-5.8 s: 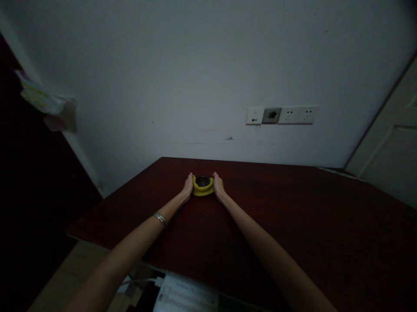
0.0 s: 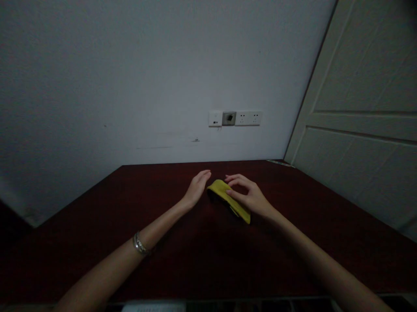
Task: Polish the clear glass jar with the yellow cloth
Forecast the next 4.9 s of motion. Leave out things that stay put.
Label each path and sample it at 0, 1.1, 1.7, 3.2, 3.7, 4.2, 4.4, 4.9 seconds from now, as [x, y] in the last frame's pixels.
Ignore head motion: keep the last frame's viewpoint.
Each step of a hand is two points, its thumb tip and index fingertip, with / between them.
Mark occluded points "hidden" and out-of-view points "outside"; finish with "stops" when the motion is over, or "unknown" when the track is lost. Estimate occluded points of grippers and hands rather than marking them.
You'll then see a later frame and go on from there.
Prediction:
yellow cloth: [228, 197] [233, 172] [219, 182] [222, 185] [221, 184] [229, 170] [234, 175] [235, 184]
left hand: [209, 174]/[213, 172] [222, 196]/[213, 174] [223, 195]/[220, 181] [222, 194]/[216, 181] [222, 193]/[218, 181] [223, 194]/[217, 181] [223, 193]/[217, 180] [222, 195]/[213, 176]
right hand: [228, 191]/[227, 190] [238, 176]/[234, 170] [226, 185]/[217, 185] [226, 186]/[223, 190] [216, 185]/[221, 186] [234, 171]/[223, 166] [237, 177]/[231, 169] [234, 189]/[230, 180]

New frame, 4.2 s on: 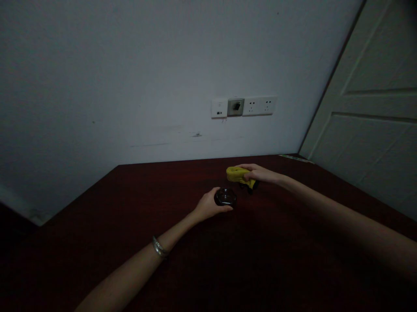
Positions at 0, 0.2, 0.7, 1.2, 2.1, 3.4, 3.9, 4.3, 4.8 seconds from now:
yellow cloth: [240, 176] [246, 182] [249, 199] [248, 198] [244, 196] [226, 189] stops
left hand: [232, 209]/[223, 189] [233, 209]/[224, 188] [231, 211]/[219, 182] [218, 209]/[216, 184] [217, 212]/[211, 185] [227, 209]/[222, 181] [228, 208]/[225, 187] stops
right hand: [247, 179]/[231, 170] [250, 186]/[241, 173] [248, 207]/[242, 192] [247, 206]/[243, 191] [244, 203]/[240, 186] [237, 192]/[227, 193] [233, 194]/[225, 201] [233, 193]/[227, 204] [231, 193]/[225, 200]

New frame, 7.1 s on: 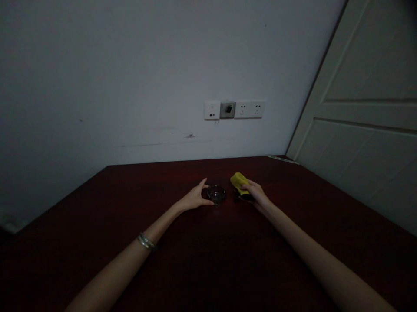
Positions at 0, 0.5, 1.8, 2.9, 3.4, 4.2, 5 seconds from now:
yellow cloth: [240, 185] [238, 185] [237, 185] hidden [213, 195] [228, 167] [214, 183]
left hand: [214, 205]/[208, 177] [221, 204]/[208, 181] [217, 207]/[211, 178] [220, 208]/[211, 190] stops

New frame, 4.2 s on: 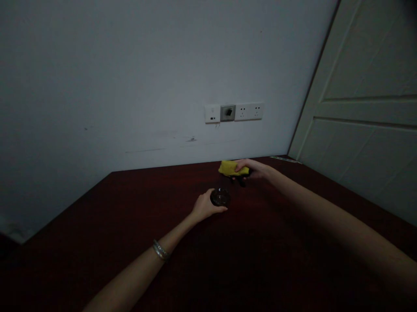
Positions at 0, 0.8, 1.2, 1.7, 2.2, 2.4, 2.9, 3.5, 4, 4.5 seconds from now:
yellow cloth: [233, 169] [219, 186] [219, 185] [217, 190] [216, 190] [221, 187] [221, 189] [220, 190] [224, 193] [225, 198]
right hand: [234, 171]/[226, 170] [226, 187]/[213, 184] [224, 190]/[211, 192] [222, 192]/[210, 193] [223, 191]/[210, 190] [230, 189]/[213, 189] [231, 196]/[214, 186] [233, 202]/[219, 186] [233, 207]/[223, 195] [237, 210]/[225, 201]

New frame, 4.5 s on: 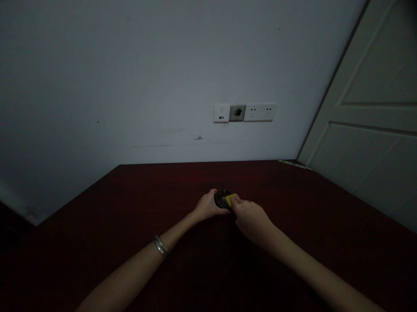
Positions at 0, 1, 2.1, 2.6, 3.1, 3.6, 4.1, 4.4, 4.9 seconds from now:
yellow cloth: [231, 200] [223, 188] [235, 196] [247, 192] [246, 186] [246, 183] [217, 179] [196, 177] [213, 187]
left hand: [230, 213]/[221, 193] [230, 213]/[220, 193] [231, 213]/[221, 194] [231, 214]/[221, 193] [230, 214]/[219, 184] [229, 198]/[219, 176] [216, 178]/[216, 173] [195, 169]/[199, 171] [207, 190]/[214, 181]
right hand: [244, 214]/[232, 203] [234, 193]/[218, 190] [244, 203]/[237, 202] [252, 193]/[239, 189] [249, 188]/[241, 181] [248, 183]/[244, 177] [232, 187]/[230, 179] [233, 204]/[233, 181] [228, 215]/[231, 185]

